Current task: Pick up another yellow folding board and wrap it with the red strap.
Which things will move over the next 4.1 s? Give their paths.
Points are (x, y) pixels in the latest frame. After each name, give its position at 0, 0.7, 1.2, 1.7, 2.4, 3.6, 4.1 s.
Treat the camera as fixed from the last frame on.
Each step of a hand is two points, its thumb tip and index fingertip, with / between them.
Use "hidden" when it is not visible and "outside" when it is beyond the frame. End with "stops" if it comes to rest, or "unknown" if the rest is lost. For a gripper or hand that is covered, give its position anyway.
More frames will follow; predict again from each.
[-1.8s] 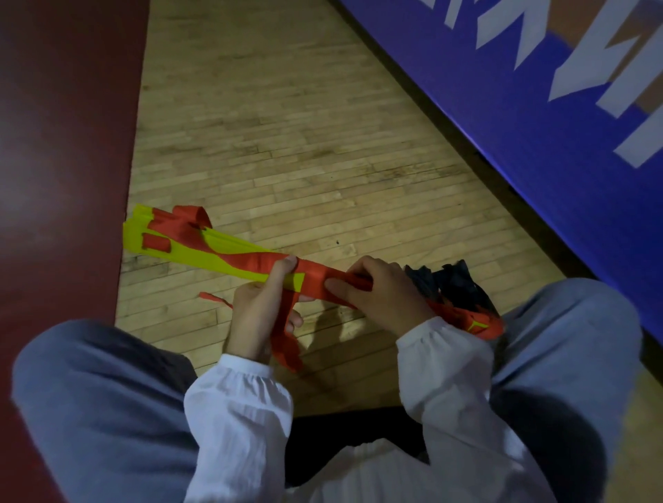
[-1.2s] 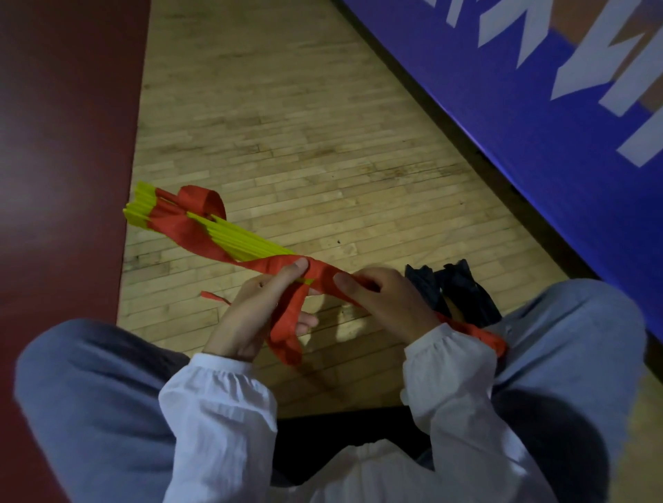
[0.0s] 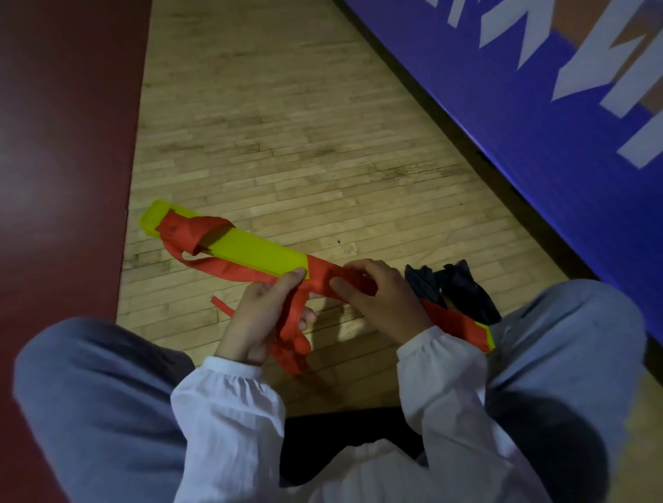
bundle of yellow folding boards with red strap: (320, 276) (327, 272) (320, 276) (319, 284) (325, 274) (379, 191) (331, 203)
left hand: (304, 267)/(318, 294) (299, 266)/(321, 292) (291, 244)/(305, 279) (300, 256)/(316, 298) (291, 246)/(315, 278) (283, 246)/(286, 242) (280, 210)/(271, 220)
right hand: (328, 283)/(341, 269) (327, 278)/(347, 268) (318, 289)/(339, 277) (329, 274)/(340, 299) (324, 280)/(339, 267) (321, 178)/(329, 174) (298, 195)/(295, 193)

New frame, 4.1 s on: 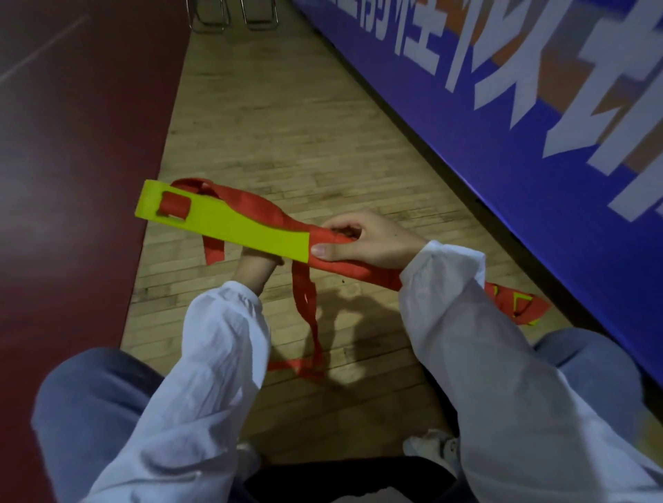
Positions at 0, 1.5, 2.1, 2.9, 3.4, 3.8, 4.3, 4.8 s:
bundle of yellow folding boards with red strap: (340, 253) (352, 293) (347, 324) (349, 321) (348, 328) (348, 321) (347, 310) (345, 324)
left hand: (291, 254)/(282, 262) (310, 258)/(328, 293) (292, 294)/(320, 320) (283, 276)/(297, 303) (281, 282)/(300, 311) (271, 286)/(303, 324) (275, 276)/(296, 297) (276, 291)/(293, 317)
right hand: (311, 245)/(308, 242) (326, 281)/(322, 274) (330, 325)/(335, 339) (322, 330)/(344, 339) (332, 308)/(335, 345) (334, 302)/(336, 329) (327, 316)/(334, 306) (323, 321)/(339, 327)

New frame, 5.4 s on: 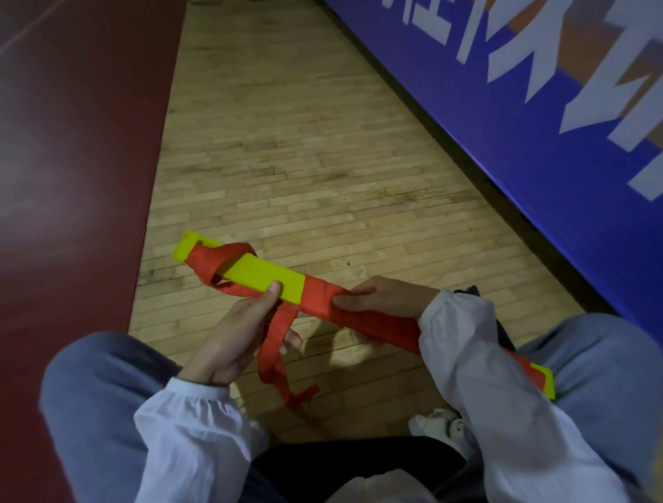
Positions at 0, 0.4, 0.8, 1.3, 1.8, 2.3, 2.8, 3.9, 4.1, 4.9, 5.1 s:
bundle of yellow folding boards with red strap: (354, 312) (360, 306) (357, 305) (364, 312) (366, 307) (375, 297) (375, 316) (375, 305) (376, 306) (375, 322) (376, 318)
left hand: (282, 282)/(308, 310) (279, 277)/(311, 313) (282, 264)/(303, 292) (277, 264)/(309, 305) (282, 262)/(314, 295) (282, 270)/(309, 296) (282, 286)/(301, 311) (282, 259)/(306, 285) (284, 262)/(305, 286) (282, 277)/(309, 301) (276, 279)/(314, 313)
right hand: (332, 302)/(338, 324) (326, 298)/(338, 309) (324, 310)/(352, 323) (337, 278)/(356, 322) (332, 277)/(353, 316) (332, 297)/(366, 300) (336, 297)/(366, 313) (330, 311)/(363, 309) (329, 311)/(362, 310) (329, 292)/(341, 331) (330, 284)/(346, 318)

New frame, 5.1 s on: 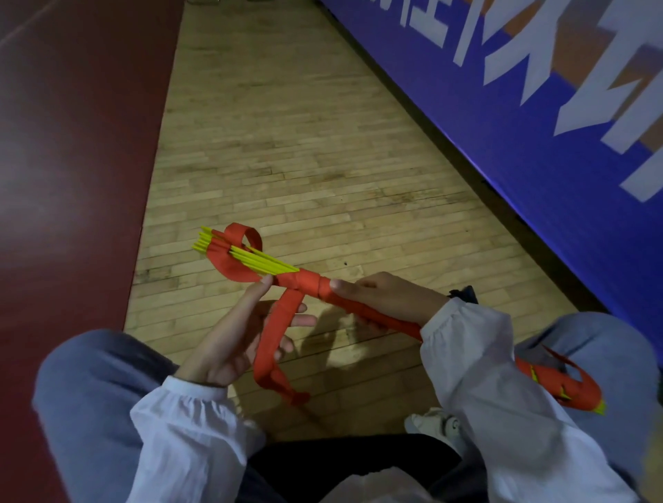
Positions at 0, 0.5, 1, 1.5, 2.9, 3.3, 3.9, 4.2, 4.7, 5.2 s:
bundle of yellow folding boards with red strap: (373, 314) (375, 315) (373, 326) (372, 324) (378, 324) (376, 327) (383, 319) (386, 322) (382, 327) (382, 326)
left hand: (274, 276)/(311, 310) (274, 268)/(302, 294) (270, 287)/(292, 309) (271, 284)/(293, 305) (272, 269)/(290, 292) (272, 275)/(294, 300) (270, 266)/(300, 309) (278, 274)/(301, 300) (280, 292)/(296, 318) (279, 288)/(298, 308)
right hand: (327, 281)/(343, 315) (320, 298)/(342, 304) (327, 288)/(336, 312) (332, 313)/(328, 319) (323, 288)/(332, 319) (319, 293)/(327, 328) (330, 289)/(332, 305) (323, 312)/(337, 303) (325, 294)/(330, 305) (324, 307)/(327, 295)

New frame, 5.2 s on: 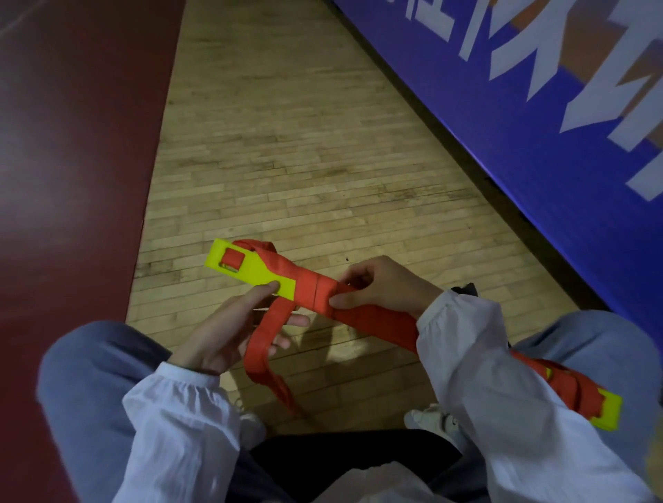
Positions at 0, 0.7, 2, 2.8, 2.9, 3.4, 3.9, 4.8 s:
bundle of yellow folding boards with red strap: (385, 322) (389, 325) (392, 316) (392, 332) (391, 331) (398, 329) (398, 339) (398, 343)
left hand: (282, 282)/(300, 303) (279, 255)/(294, 282) (274, 263)/(299, 293) (278, 282)/(287, 303) (277, 283)/(286, 304) (251, 262)/(304, 307) (267, 259)/(295, 300) (280, 273)/(295, 302)
right hand: (327, 302)/(330, 290) (324, 311)/(336, 286) (330, 280)/(334, 283) (328, 281)/(335, 301) (324, 289)/(331, 305) (328, 293)/(334, 286) (326, 311)/(341, 292) (324, 297)/(326, 319)

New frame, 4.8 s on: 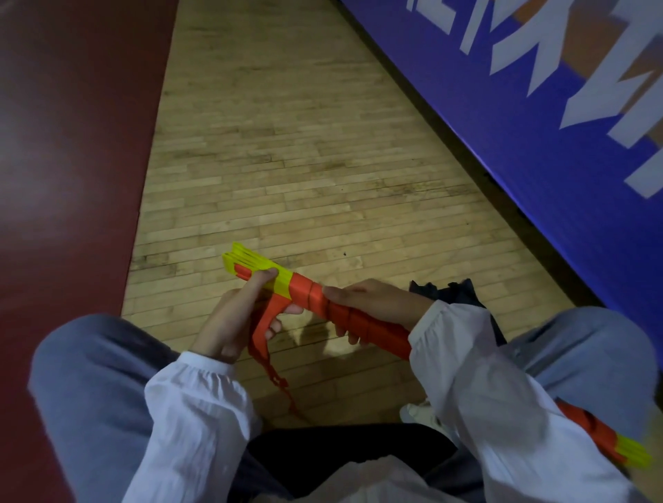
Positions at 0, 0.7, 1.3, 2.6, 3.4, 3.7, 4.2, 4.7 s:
bundle of yellow folding boards with red strap: (396, 338) (397, 338) (394, 350) (392, 354) (399, 353) (405, 337) (403, 355) (403, 360)
left hand: (278, 267)/(293, 297) (271, 255)/(291, 288) (272, 274)/(288, 308) (280, 260)/(283, 300) (281, 258)/(293, 288) (276, 262)/(293, 300) (280, 274)/(287, 299) (277, 286)/(286, 311)
right hand: (322, 291)/(324, 314) (317, 303)/(333, 293) (322, 305)/(328, 310) (317, 327)/(336, 304) (330, 304)/(327, 317) (332, 297)/(336, 291) (325, 340)/(334, 298) (338, 329)/(340, 324)

